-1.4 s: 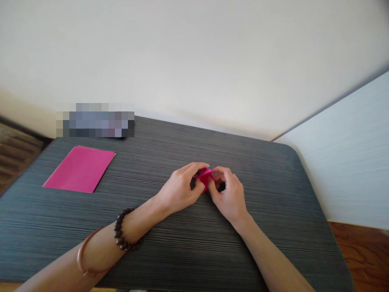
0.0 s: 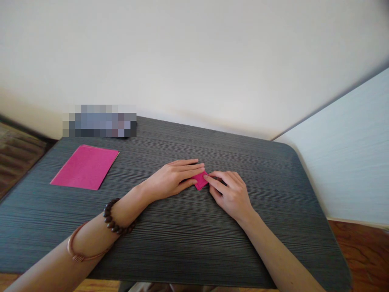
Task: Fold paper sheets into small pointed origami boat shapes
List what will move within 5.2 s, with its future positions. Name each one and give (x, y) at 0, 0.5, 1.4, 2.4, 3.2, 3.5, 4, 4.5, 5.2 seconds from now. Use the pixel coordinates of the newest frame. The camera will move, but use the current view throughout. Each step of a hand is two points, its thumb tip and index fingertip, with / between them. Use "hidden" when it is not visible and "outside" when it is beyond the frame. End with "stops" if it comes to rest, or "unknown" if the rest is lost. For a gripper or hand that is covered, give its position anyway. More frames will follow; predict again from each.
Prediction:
left hand: (196, 181)/(208, 171) (196, 182)/(206, 168) (195, 178)/(203, 169) (191, 175)/(194, 175) (189, 176)/(193, 171) (196, 178)/(193, 176) (197, 180)/(198, 171) (199, 182)/(199, 170) (201, 182)/(204, 169)

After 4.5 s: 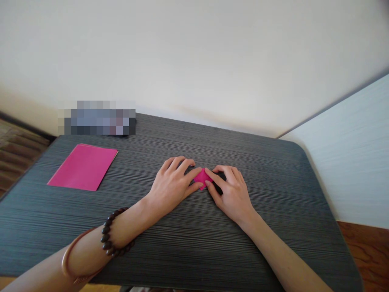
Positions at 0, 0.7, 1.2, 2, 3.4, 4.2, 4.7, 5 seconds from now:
left hand: (201, 183)/(201, 170) (203, 183)/(206, 169) (201, 183)/(198, 173) (201, 182)/(196, 172) (198, 185)/(196, 174) (196, 181)/(198, 180) (195, 176)/(196, 176) (195, 175)/(193, 175)
right hand: (211, 183)/(207, 172) (210, 183)/(209, 176) (213, 183)/(212, 179) (211, 183)/(205, 169) (213, 183)/(209, 174) (212, 182)/(209, 179) (214, 176)/(214, 177) (212, 174)/(215, 177)

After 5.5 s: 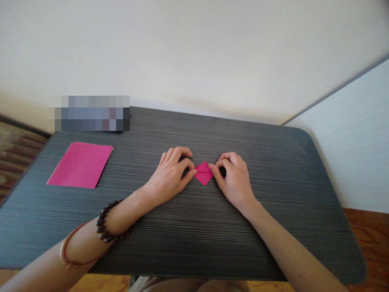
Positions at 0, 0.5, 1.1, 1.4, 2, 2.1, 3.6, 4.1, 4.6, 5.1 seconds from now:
left hand: (195, 170)/(192, 171) (197, 168)/(193, 171) (198, 169)/(203, 167) (197, 171)/(202, 167) (199, 171)/(201, 167) (199, 171)/(203, 164) (197, 173)/(206, 165) stops

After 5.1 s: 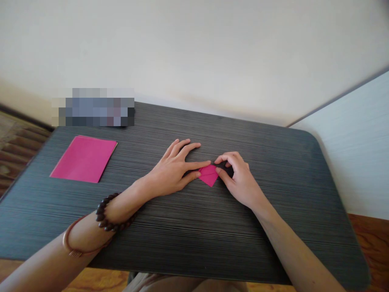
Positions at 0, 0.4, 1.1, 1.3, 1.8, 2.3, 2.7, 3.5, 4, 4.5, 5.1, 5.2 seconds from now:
left hand: (198, 172)/(210, 163) (200, 174)/(208, 167) (202, 176)/(209, 167) (202, 178)/(208, 167) (196, 171)/(204, 166) (201, 173)/(205, 164) (202, 174)/(204, 167) (193, 174)/(204, 171) (196, 178)/(201, 177) (194, 179)/(202, 175) (190, 188)/(203, 180) (191, 189)/(204, 180)
right hand: (220, 169)/(216, 164) (211, 170)/(215, 166) (218, 169)/(215, 166) (217, 169)/(215, 165) (218, 175)/(208, 166) (215, 173)/(208, 170) (215, 173)/(213, 173) (219, 175)/(207, 173) (217, 178)/(207, 175) (215, 180)/(206, 176) (218, 184)/(210, 174) (218, 184)/(210, 174)

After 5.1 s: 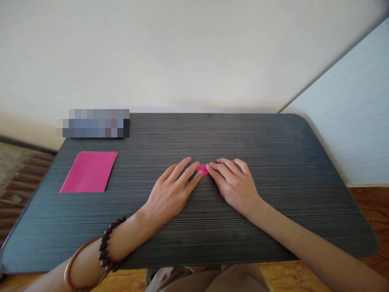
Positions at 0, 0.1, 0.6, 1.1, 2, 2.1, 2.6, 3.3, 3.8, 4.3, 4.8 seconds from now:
left hand: (190, 184)/(202, 174) (191, 184)/(203, 174) (186, 184)/(203, 175) (199, 172)/(200, 168) (200, 164)/(203, 167) (200, 166)/(202, 166) (202, 169)/(202, 172) (200, 166)/(201, 168) (203, 172)/(202, 170) (204, 170)/(209, 175) (201, 167)/(197, 183)
right hand: (216, 176)/(207, 168) (216, 176)/(207, 168) (224, 179)/(213, 170) (208, 167)/(209, 165) (214, 165)/(212, 168) (213, 165)/(212, 168) (212, 168)/(212, 171) (213, 164)/(213, 174) (213, 165)/(213, 176) (211, 170)/(211, 175) (212, 168)/(213, 179)

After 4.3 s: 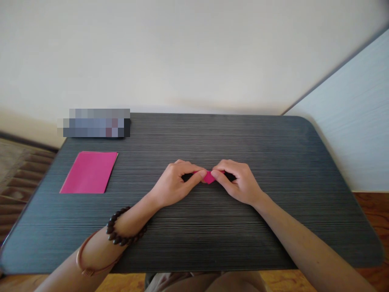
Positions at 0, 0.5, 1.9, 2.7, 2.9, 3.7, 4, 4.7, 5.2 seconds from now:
folded pink origami paper: (208, 177) (208, 175) (207, 179) (206, 170) (205, 170) (205, 169) (206, 171) (210, 179) (210, 171)
left hand: (206, 174)/(210, 178) (202, 170)/(198, 186) (204, 175)/(209, 186) (202, 175)/(204, 164) (202, 175)/(204, 163) (204, 174)/(200, 161) (205, 177)/(205, 167) (209, 179)/(204, 179) (206, 177)/(201, 165)
right hand: (213, 174)/(212, 178) (214, 172)/(215, 182) (214, 173)/(222, 185) (216, 170)/(212, 166) (213, 174)/(210, 169) (210, 178)/(208, 171) (211, 178)/(213, 174) (216, 177)/(217, 174) (216, 177)/(218, 169)

